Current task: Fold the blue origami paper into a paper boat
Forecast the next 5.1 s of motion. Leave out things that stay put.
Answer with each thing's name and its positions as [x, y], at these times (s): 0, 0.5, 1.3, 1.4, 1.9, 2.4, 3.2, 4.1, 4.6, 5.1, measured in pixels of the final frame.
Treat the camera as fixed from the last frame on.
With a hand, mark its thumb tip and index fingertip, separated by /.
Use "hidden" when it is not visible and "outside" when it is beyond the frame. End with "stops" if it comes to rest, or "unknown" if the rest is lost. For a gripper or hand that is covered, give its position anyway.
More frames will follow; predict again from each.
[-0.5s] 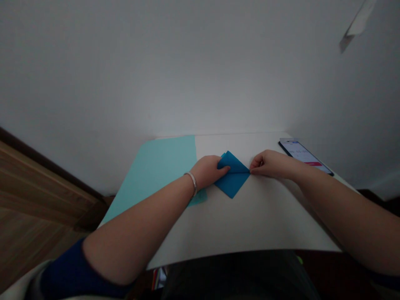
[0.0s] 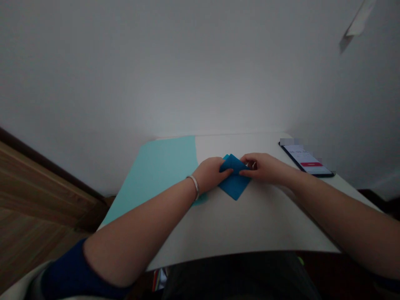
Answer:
folded blue origami paper: [234, 176] [237, 178] [240, 179] [241, 179] [243, 179] [238, 177] [238, 177] [238, 179] stops
left hand: [232, 170]/[227, 172] [226, 176]/[219, 180] [216, 179]/[212, 180] [214, 179]/[210, 180] [229, 178]/[224, 176] [225, 170]/[219, 172] [223, 166]/[230, 160] [231, 172]/[232, 159] [221, 181]/[226, 166] [223, 170]/[226, 161]
right hand: [242, 172]/[240, 169] [241, 175]/[244, 176] [248, 176]/[252, 179] [249, 176]/[253, 180] [248, 176]/[253, 178] [241, 168]/[250, 173] [239, 168]/[239, 163] [238, 170]/[236, 163] [240, 173]/[239, 165] [241, 172]/[239, 164]

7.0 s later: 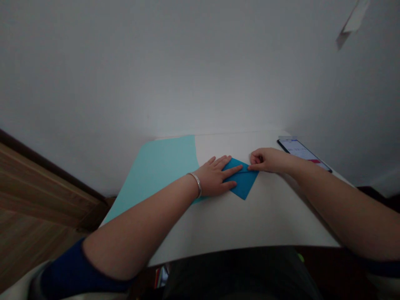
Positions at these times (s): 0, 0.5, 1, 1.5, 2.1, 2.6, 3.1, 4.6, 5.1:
folded blue origami paper: [240, 178] [242, 178] [241, 179] [241, 178] [241, 178] [238, 167] [233, 160] [235, 167] [232, 164]
left hand: [236, 184]/[241, 167] [238, 185]/[241, 167] [240, 186]/[241, 161] [238, 187]/[243, 169] [228, 183]/[231, 182] [222, 174]/[211, 174] [220, 165]/[215, 158] [233, 167]/[224, 172] [229, 165]/[223, 168]
right hand: [248, 169]/[257, 167] [240, 170]/[246, 164] [235, 171]/[240, 160] [245, 172]/[249, 162] [253, 174]/[262, 173] [253, 166]/[260, 166] [251, 162]/[254, 164] [242, 168]/[241, 168] [248, 163]/[250, 164]

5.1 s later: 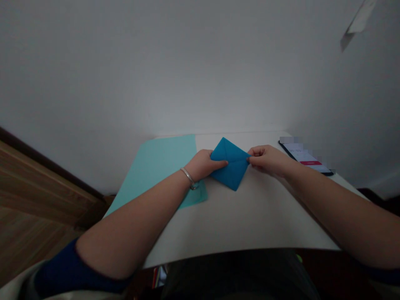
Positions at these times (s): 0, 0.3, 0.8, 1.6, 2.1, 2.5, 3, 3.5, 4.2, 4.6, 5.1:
folded blue origami paper: [230, 163] [230, 164] [230, 165] [235, 160] [240, 157] [241, 155] [242, 148] [233, 165] [233, 164] [235, 161] [231, 160]
left hand: [227, 164]/[221, 167] [226, 164]/[221, 166] [226, 164]/[221, 167] [220, 163]/[219, 165] [216, 162]/[221, 168] [219, 158]/[219, 161] [232, 152]/[230, 151] [227, 162]/[232, 159] [227, 157]/[222, 146] [227, 172]/[227, 170] [227, 171]/[222, 167]
right hand: [247, 162]/[249, 163] [250, 163]/[245, 166] [238, 160]/[240, 163] [244, 156]/[251, 160] [249, 153]/[253, 157] [249, 152]/[253, 156] [251, 152]/[250, 152] [247, 173]/[233, 168] [245, 173]/[235, 167] [243, 170]/[233, 162] [244, 169]/[241, 170]

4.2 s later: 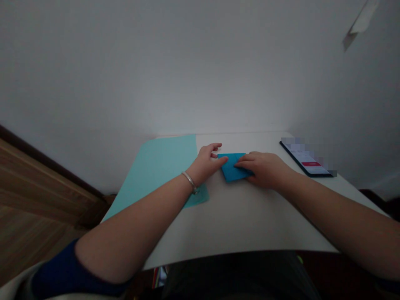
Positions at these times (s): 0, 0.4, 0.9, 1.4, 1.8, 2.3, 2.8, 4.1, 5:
left hand: [227, 159]/[222, 147] [227, 174]/[228, 172] [227, 173]/[223, 169] [229, 168]/[221, 175] [228, 166]/[220, 170] [224, 165]/[217, 167] [224, 170]/[218, 169] [223, 166]/[216, 169] [217, 167]/[211, 170]
right hand: [246, 175]/[235, 169] [244, 172]/[234, 164] [245, 171]/[242, 171] [241, 167]/[245, 171] [240, 165]/[248, 170] [241, 163]/[246, 167] [242, 163]/[249, 167] [240, 164]/[241, 166] [242, 165]/[246, 168]

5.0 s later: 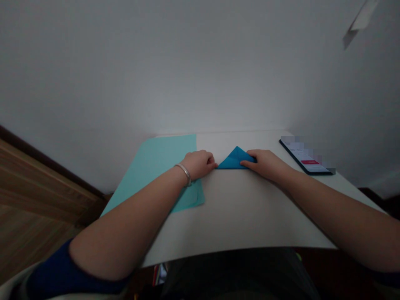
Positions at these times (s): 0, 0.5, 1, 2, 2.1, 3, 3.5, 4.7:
left hand: [216, 164]/[210, 167] [220, 166]/[215, 167] [229, 172]/[226, 160] [230, 171]/[232, 156] stops

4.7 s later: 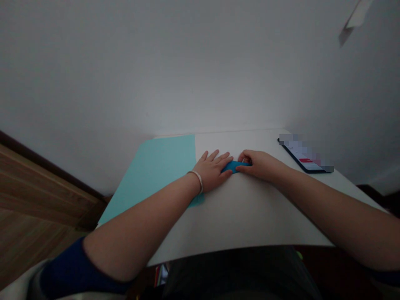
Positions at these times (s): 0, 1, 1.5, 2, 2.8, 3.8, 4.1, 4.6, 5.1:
folded blue origami paper: [234, 167] [233, 167] [234, 167] [234, 168] [237, 168] [226, 152] stops
right hand: [237, 168]/[240, 165] [245, 167]/[248, 168] [247, 168]/[251, 171] [249, 166]/[253, 169] [246, 167]/[253, 166] [243, 164]/[241, 166] [243, 164]/[240, 165] [247, 160]/[245, 165] [246, 160]/[243, 163]

